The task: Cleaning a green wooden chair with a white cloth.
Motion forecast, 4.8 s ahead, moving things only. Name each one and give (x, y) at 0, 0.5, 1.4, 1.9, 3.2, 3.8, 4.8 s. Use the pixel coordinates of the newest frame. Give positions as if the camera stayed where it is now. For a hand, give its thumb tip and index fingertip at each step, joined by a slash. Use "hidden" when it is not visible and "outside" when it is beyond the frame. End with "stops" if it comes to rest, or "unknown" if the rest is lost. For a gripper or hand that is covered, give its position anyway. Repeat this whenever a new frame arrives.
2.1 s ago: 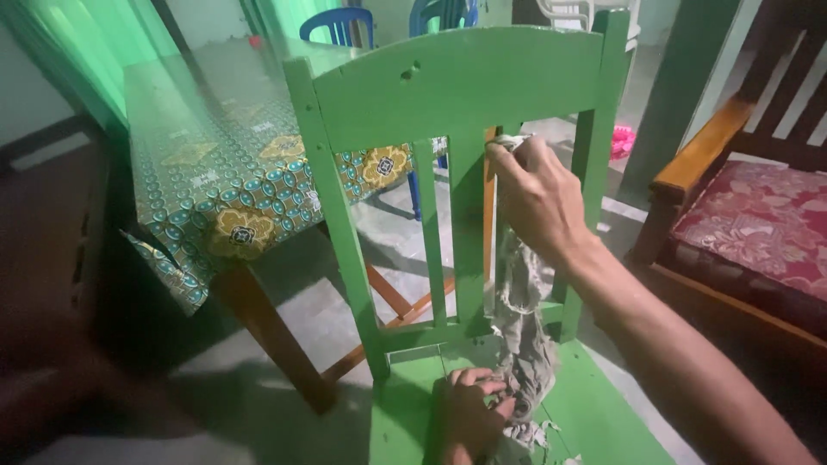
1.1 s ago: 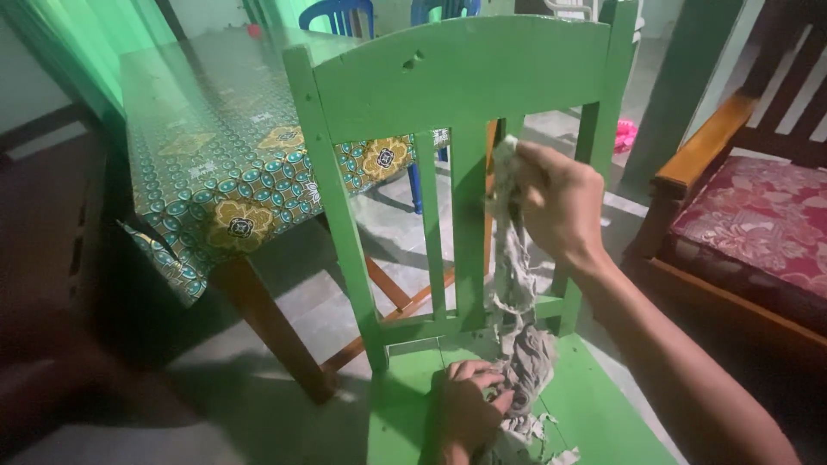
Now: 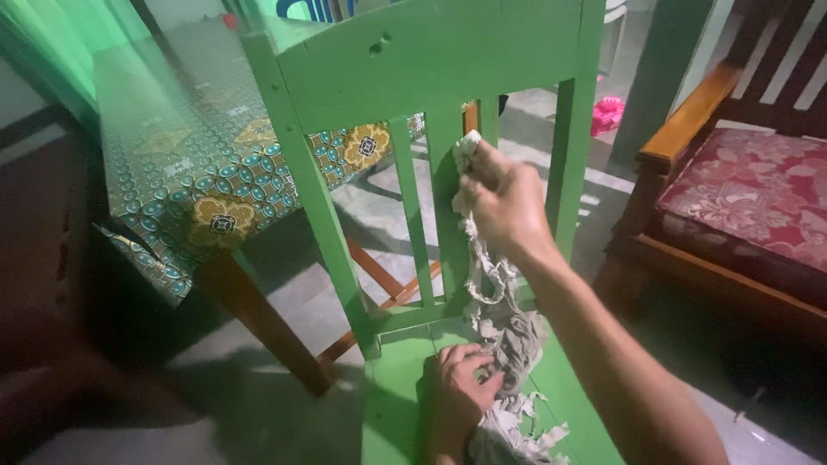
tattered white cloth: (500, 307) (497, 332) (490, 358) (494, 380) (496, 342) (499, 323) (499, 294)
right hand: (467, 183)/(473, 149) (471, 237)/(474, 208) (466, 280)/(472, 244) (465, 315)/(471, 281) (454, 254)/(478, 204) (450, 224)/(471, 168) (456, 170)/(475, 116)

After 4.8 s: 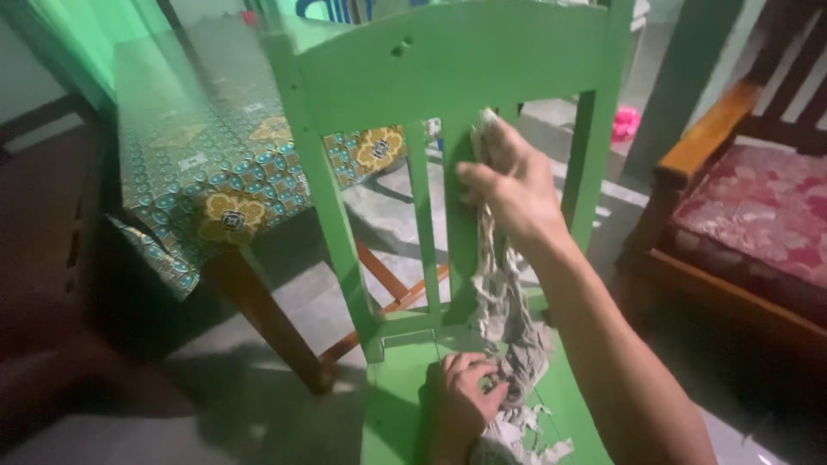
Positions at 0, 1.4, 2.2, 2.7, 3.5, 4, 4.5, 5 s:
tattered white cloth: (507, 300) (502, 285) (518, 278) (524, 279) (526, 282) (528, 268) (526, 269) (535, 254)
right hand: (468, 174)/(489, 120) (539, 131)/(538, 116) (548, 113)/(550, 100) (573, 103)/(574, 89) (558, 107)/(562, 95) (559, 94)/(563, 75) (483, 123)/(505, 67) (460, 119)/(525, 28)

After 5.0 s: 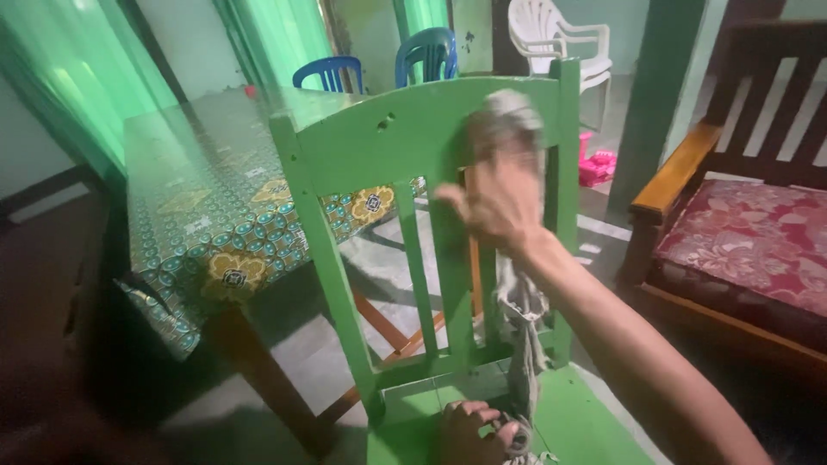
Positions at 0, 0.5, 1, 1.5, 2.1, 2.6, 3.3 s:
tattered white cloth: (523, 297) (518, 285) (537, 274) (537, 254) (535, 253) (533, 259) (511, 256)
left hand: (511, 433)/(497, 422) (521, 446)/(491, 420) stops
right hand: (441, 183)/(489, 108) (449, 167)/(497, 90) (472, 127)/(520, 61) (552, 76)/(568, 39) (550, 60)/(556, 60) (536, 74)/(538, 91) (502, 86)/(500, 87)

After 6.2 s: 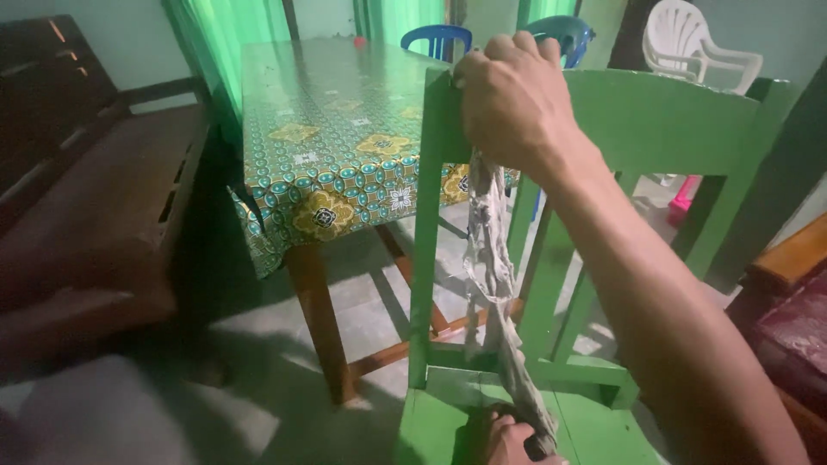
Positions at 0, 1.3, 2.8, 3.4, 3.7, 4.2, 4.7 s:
tattered white cloth: (492, 278) (667, 296) (614, 316) (602, 334) (603, 331) (592, 340) (590, 340)
right hand: (477, 88)/(464, 77) (750, 110)/(743, 84) (677, 149)/(677, 131) (630, 174)/(637, 164) (641, 167)/(652, 155) (619, 184)/(623, 174) (606, 190)/(612, 168)

